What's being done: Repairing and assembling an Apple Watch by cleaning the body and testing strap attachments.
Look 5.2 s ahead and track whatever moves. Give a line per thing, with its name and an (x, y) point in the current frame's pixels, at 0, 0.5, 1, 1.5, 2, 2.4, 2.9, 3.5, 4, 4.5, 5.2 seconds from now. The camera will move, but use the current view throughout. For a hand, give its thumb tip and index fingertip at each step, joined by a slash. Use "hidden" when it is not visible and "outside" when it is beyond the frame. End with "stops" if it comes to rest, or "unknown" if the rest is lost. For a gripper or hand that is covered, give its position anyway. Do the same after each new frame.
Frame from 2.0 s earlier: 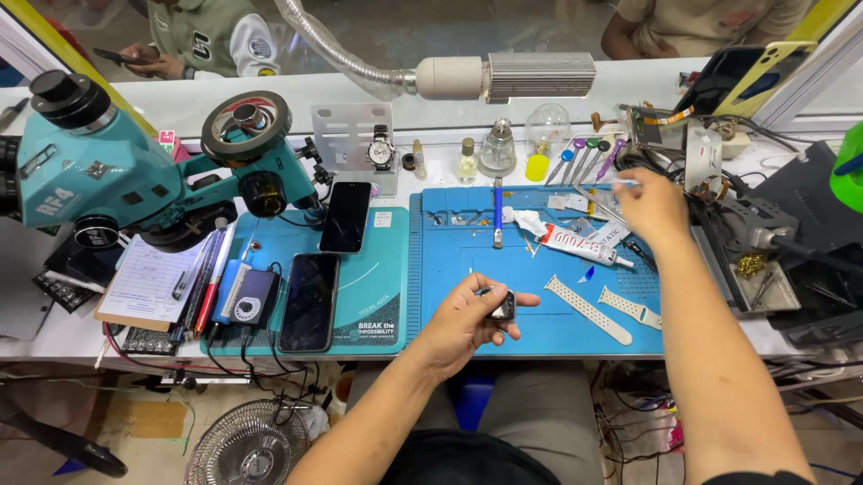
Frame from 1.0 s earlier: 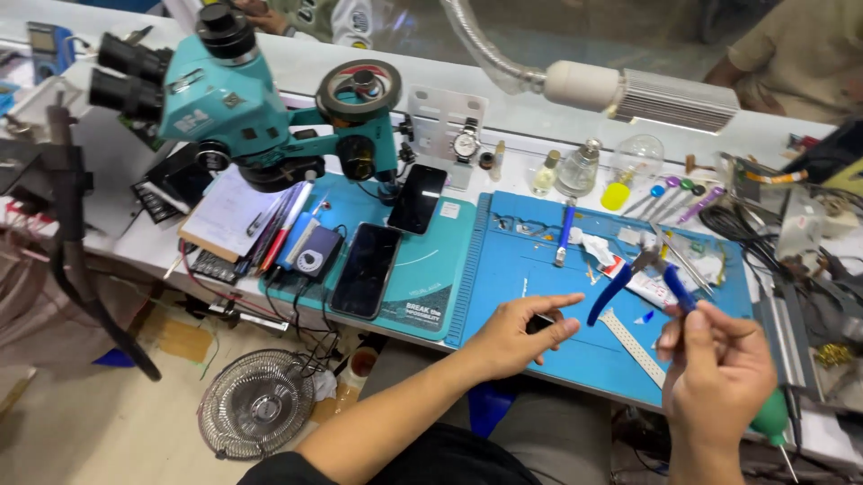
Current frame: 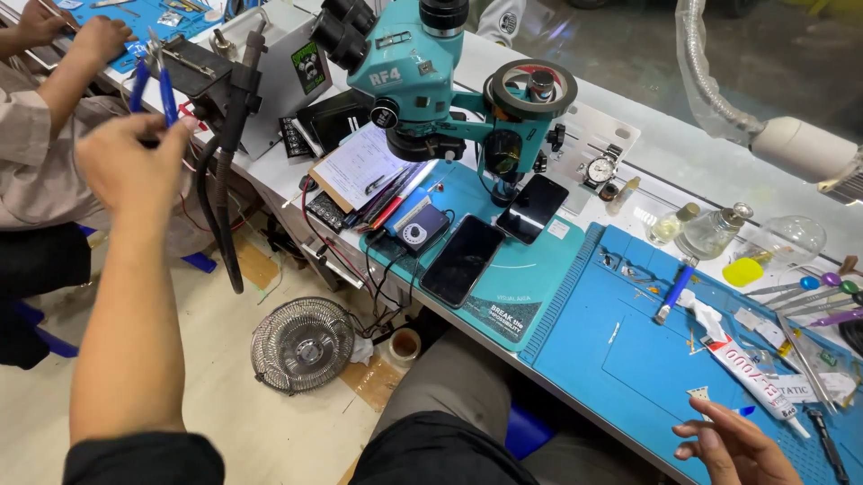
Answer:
Apple Watch body: hidden hidden hidden (625, 301) (725, 353) (725, 368) (719, 391) (692, 368) (828, 429) outside outside
blue-handled cutting pliers: (154, 70) (182, 24) hidden hidden hidden hidden hidden hidden hidden hidden hidden
left hand: (194, 116)/(171, 121) (203, 53)/(161, 63) (169, 10)/outside (620, 292)/(626, 240) (725, 367)/(723, 309) (726, 368)/(720, 350) (721, 395)/(728, 364) (702, 366)/(710, 353) (827, 403)/(858, 412) outside outside
right hand: (700, 429)/(693, 401) (697, 433)/(698, 401) (695, 433)/(697, 403) (688, 386)/(683, 358) (738, 366)/(724, 352) (729, 383)/(715, 373) (733, 420)/(742, 408) outside outside outside outside

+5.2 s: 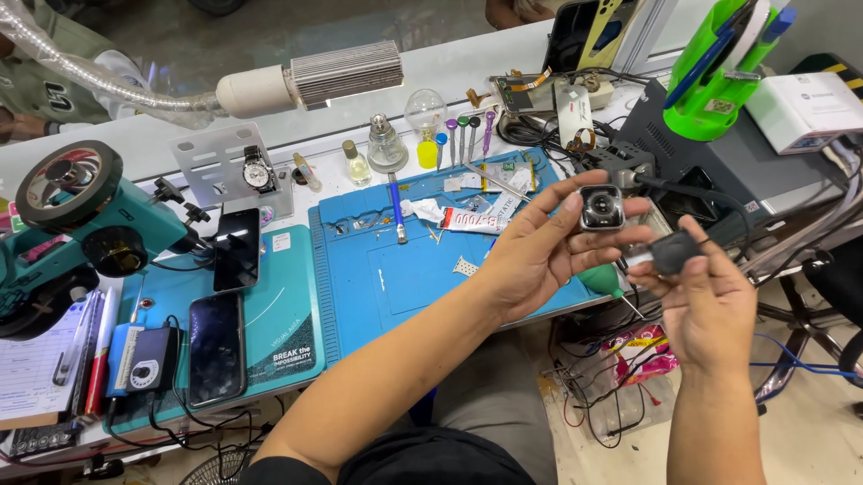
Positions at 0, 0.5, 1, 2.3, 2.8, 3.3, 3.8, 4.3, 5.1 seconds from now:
Apple Watch body: (600, 207) (480, 235) (448, 250) (429, 256) (427, 256) (428, 257) (424, 257) (418, 258) (422, 272)
left hand: (575, 202)/(602, 182) (470, 245)/(470, 208) (451, 265)/(437, 230) (431, 265)/(422, 228) (434, 265)/(425, 229) (433, 266)/(427, 227) (423, 259)/(413, 240) (422, 261)/(399, 257) (430, 282)/(396, 240)
right hand: (688, 263)/(683, 223) (536, 274)/(534, 255) (465, 248)/(470, 245) (451, 256)/(443, 251) (450, 260)/(438, 249) (455, 263)/(436, 250) (449, 266)/(464, 231) (440, 254)/(441, 247) (457, 240)/(454, 239)

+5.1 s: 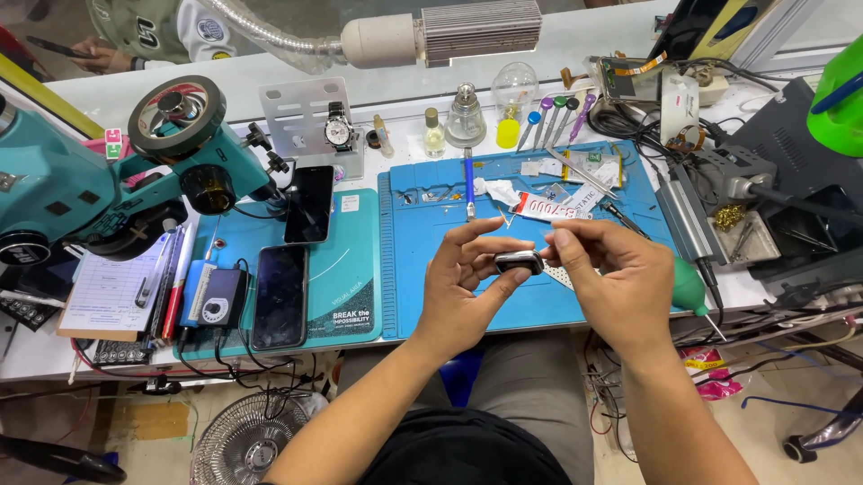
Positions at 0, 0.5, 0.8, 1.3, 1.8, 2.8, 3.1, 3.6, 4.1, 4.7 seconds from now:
Apple Watch body: (518, 261) (512, 256) (511, 251) (505, 245) (505, 240) (533, 254) (536, 264) (568, 282) (590, 305) (862, 360)
left hand: (525, 273)/(498, 223) (519, 268)/(489, 209) (522, 261)/(490, 211) (519, 255)/(471, 192) (511, 248)/(471, 198) (519, 235)/(514, 218) (533, 258)/(522, 229) (560, 268)/(548, 231) (588, 295)/(594, 284) (768, 273)/(756, 274)
right hand: (560, 233)/(556, 231) (546, 242)/(534, 246) (539, 244)/(531, 245) (502, 269)/(517, 237) (538, 261)/(541, 236) (544, 256)/(540, 261) (546, 258)/(541, 264) (573, 297)/(564, 276) (589, 312)/(579, 305) (862, 370)/outside

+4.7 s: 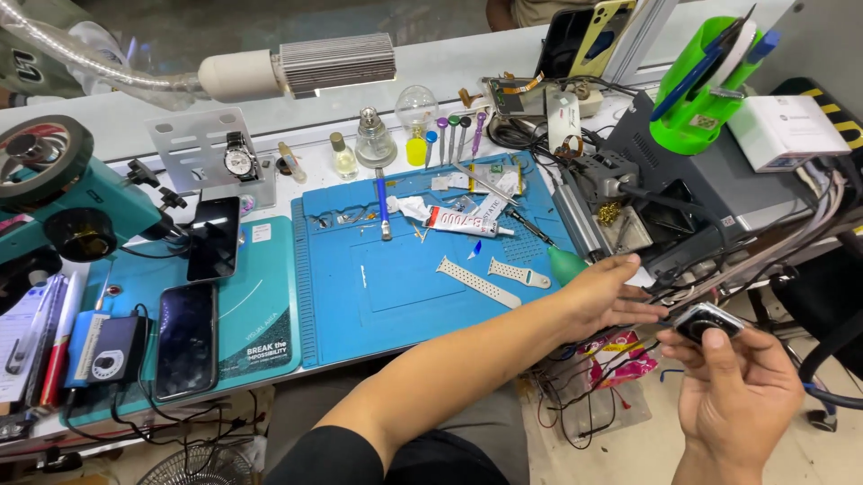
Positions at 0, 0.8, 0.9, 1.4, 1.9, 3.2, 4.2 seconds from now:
Apple Watch body: (709, 323) (794, 258) (774, 255) (772, 244) (743, 245) (851, 273) (749, 265)
left hand: (638, 258)/(635, 259) (702, 277)/(709, 220) (700, 280)/(710, 221) (709, 281)/(709, 219) (695, 274)/(693, 223) (689, 251)/(697, 222) (689, 258)/(704, 236)
right hand: (709, 332)/(724, 336) (781, 268)/(803, 238) (771, 263)/(772, 234) (762, 243)/(772, 221) (729, 243)/(724, 228) (795, 282)/(821, 276) (721, 267)/(742, 245)

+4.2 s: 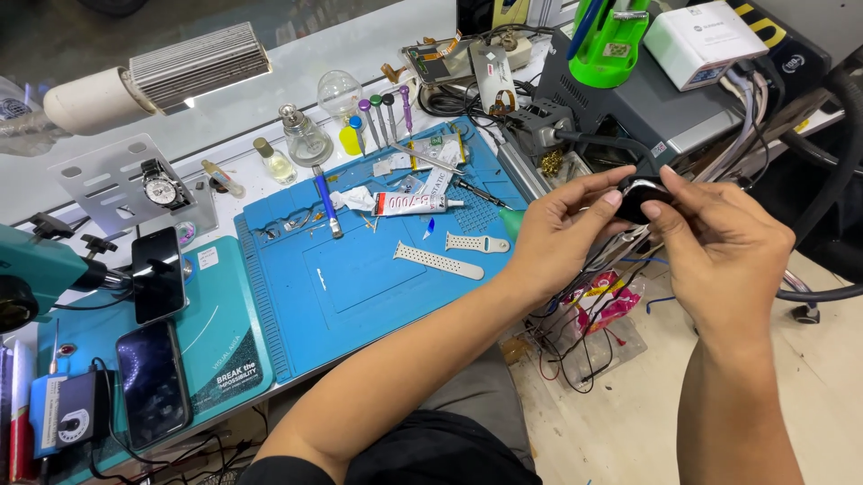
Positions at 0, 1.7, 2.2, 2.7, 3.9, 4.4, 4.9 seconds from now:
Apple Watch body: (645, 199) (713, 30) (703, 39) (703, 39) (717, 35) hidden hidden
black watch charging puck: (630, 193) (704, 40) (693, 50) (693, 50) (708, 45) hidden hidden
left hand: (615, 197)/(628, 172) (469, 318)/(487, 283) (282, 332)/(289, 299) (206, 325)/(222, 296) stops
right hand: (649, 200)/(664, 174) (702, 50)/(741, 28) unknown

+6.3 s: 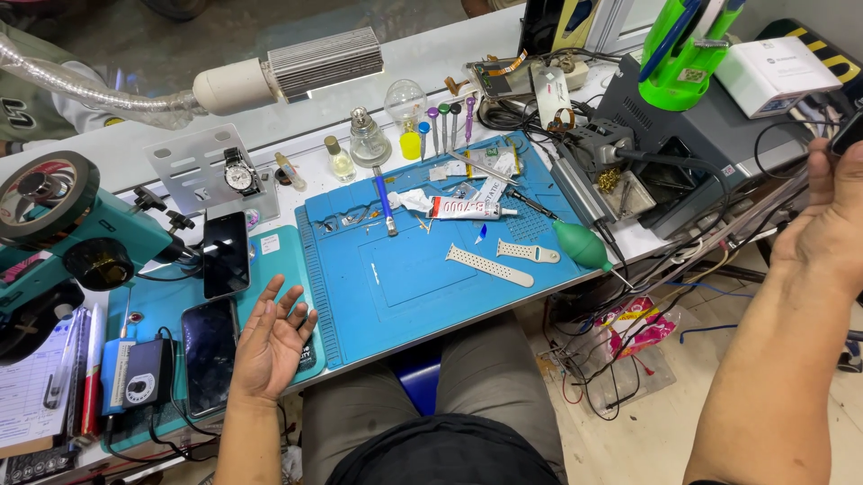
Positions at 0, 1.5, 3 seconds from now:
Apple Watch body: (850, 135) (838, 133) (679, 118)
left hand: (271, 302)/(281, 278) (271, 302)/(279, 278) (668, 123)/(647, 122)
right hand: (857, 148)/outside (846, 146)/(847, 137) (785, 95)/(787, 76)

